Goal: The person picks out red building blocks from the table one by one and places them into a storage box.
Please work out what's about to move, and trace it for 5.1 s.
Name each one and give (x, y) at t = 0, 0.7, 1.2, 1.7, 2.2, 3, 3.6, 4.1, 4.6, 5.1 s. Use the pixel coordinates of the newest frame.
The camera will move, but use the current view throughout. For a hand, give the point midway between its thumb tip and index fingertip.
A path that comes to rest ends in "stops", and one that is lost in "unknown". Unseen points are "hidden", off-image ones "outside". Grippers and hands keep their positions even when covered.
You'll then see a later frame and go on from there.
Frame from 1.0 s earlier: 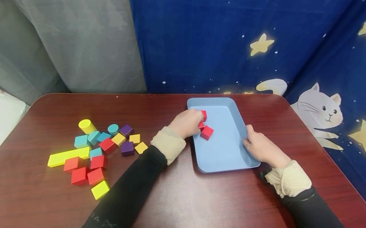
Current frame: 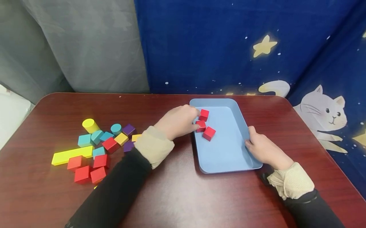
red cube block: (101, 162) (101, 162) (101, 162) (101, 162) (103, 161) (103, 162) (100, 163) (109, 158) (136, 148) (171, 142)
left hand: (194, 124) (161, 130) (116, 144) (106, 159) (111, 163) (111, 165) (108, 166) (116, 160) (143, 148) (176, 146)

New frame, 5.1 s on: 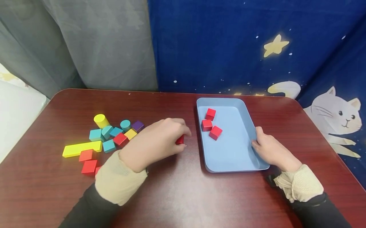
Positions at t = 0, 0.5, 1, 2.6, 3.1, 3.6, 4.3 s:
red cube block: (180, 139) (200, 144) (215, 142) hidden (211, 137) stops
left hand: (184, 143) (202, 147) (213, 142) unknown

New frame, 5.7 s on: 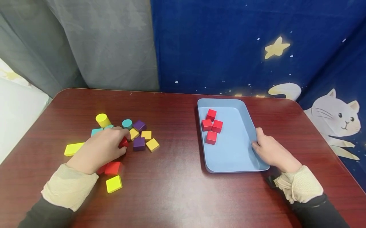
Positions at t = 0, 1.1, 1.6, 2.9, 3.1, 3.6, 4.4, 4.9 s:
red cube block: (124, 142) (127, 139) (145, 135) (219, 142) (220, 141) (225, 142) (225, 143) (225, 139)
left hand: (123, 145) (130, 142) (147, 139) (218, 144) (219, 142) (222, 143) (222, 143) (221, 138)

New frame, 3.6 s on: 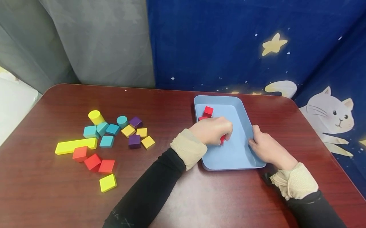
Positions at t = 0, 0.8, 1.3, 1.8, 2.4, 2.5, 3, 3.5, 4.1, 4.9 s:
red cube block: (107, 167) (107, 167) (107, 167) (107, 167) (107, 167) (107, 167) (107, 167) (107, 167) (113, 166) (118, 157)
left hand: (220, 141) (219, 140) (219, 136) (221, 133) (187, 134) (178, 135) (133, 146) (108, 166) (111, 170) (110, 162)

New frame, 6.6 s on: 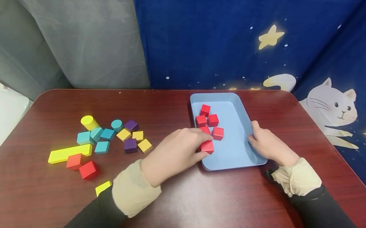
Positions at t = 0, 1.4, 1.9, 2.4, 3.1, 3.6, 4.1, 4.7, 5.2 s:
red cube block: (207, 147) (217, 148) (216, 144) (212, 139) stops
red cube block: (89, 170) (89, 170) (89, 170) (89, 170) (89, 170) (89, 170) (100, 167) (97, 162) (102, 148)
left hand: (207, 148) (211, 149) (211, 146) (216, 145) (147, 157) (101, 164) (98, 167) (89, 167) (99, 151)

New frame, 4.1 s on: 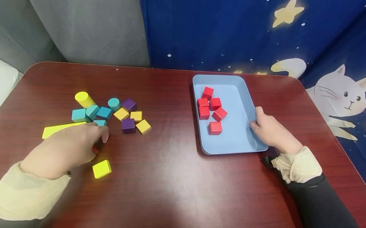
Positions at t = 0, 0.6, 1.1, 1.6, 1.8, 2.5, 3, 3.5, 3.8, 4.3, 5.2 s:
red cube block: (95, 150) (92, 145) (96, 131) (120, 120) (127, 122) (174, 118) (199, 126) (216, 140) (216, 139) (218, 137) (218, 132)
left hand: (94, 149) (85, 149) (95, 133) (123, 124) (129, 124) (174, 122) (198, 129) (209, 139) (211, 141) (212, 137) (211, 129)

